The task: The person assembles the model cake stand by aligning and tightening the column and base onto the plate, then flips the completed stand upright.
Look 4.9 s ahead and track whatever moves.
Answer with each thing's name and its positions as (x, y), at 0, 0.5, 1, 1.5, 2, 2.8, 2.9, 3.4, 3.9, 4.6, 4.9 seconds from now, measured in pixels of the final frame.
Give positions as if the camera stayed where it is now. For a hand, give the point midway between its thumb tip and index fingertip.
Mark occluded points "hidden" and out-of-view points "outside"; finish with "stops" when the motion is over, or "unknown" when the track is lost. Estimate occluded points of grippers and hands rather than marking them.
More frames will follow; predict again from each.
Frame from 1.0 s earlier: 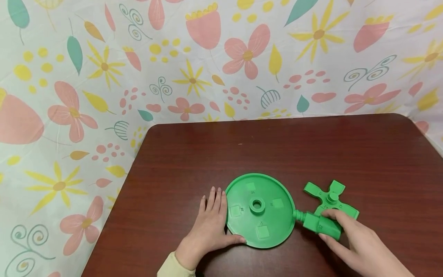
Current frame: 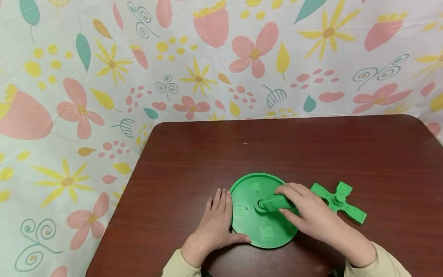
green threaded column: (274, 204) (266, 200) (264, 200) (266, 202) (264, 203) (263, 199) stops
right hand: (284, 202) (273, 196) (267, 198) (266, 199) (268, 201) (264, 197) (265, 197) (264, 193) (264, 196) (266, 192) (264, 191)

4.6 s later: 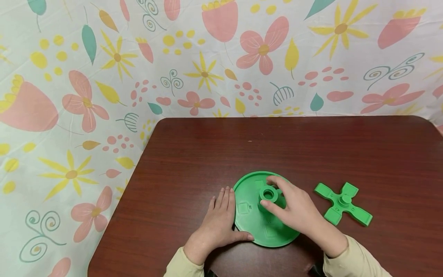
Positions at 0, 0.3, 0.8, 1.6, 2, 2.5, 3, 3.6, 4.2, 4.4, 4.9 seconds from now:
right hand: (271, 191) (269, 190) (269, 195) (270, 191) (271, 194) (271, 196) (271, 190) (270, 195) (270, 195) (271, 195) (305, 194)

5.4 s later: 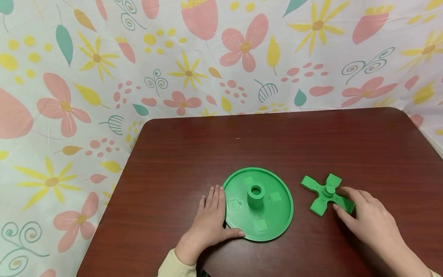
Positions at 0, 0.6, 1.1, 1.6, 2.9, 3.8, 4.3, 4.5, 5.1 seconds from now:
green cross-shaped base: (327, 194) (324, 189) (306, 183) (269, 182) (255, 187) stops
right hand: (344, 198) (347, 198) (319, 181) (279, 186) (267, 170) (287, 183) (282, 204) (277, 209) (285, 179)

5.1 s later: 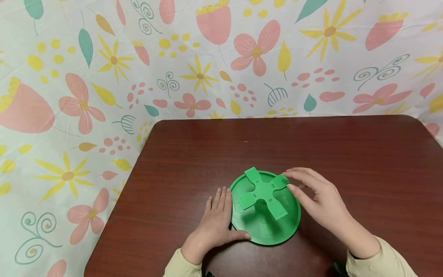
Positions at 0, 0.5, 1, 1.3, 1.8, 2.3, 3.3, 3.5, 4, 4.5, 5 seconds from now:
right hand: (293, 183) (293, 181) (294, 200) (288, 209) (283, 213) (293, 181) (293, 207) (289, 212) (278, 214) (293, 186) (295, 194)

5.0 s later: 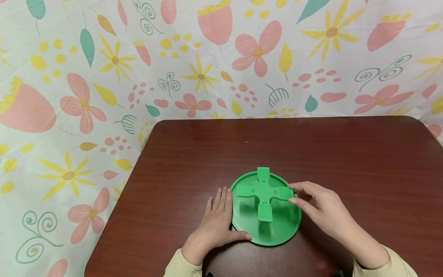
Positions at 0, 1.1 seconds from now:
right hand: (296, 195) (294, 214)

